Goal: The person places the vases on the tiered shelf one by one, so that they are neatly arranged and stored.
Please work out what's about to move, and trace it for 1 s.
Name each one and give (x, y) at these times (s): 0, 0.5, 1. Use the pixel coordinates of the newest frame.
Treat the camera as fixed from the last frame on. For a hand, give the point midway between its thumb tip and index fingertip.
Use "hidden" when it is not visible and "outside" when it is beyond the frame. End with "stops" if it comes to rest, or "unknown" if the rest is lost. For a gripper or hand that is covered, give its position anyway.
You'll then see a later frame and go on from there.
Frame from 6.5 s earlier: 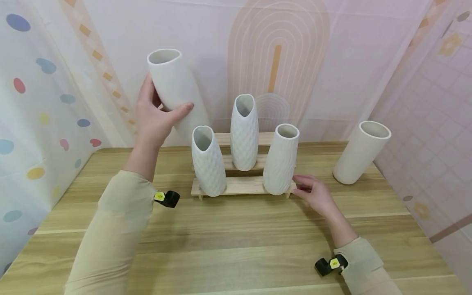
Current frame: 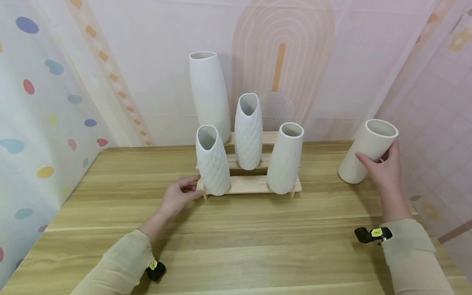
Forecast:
ribbed cream cylindrical vase: (367, 152) (363, 147) (341, 121)
right hand: (357, 142) (351, 139) (329, 114)

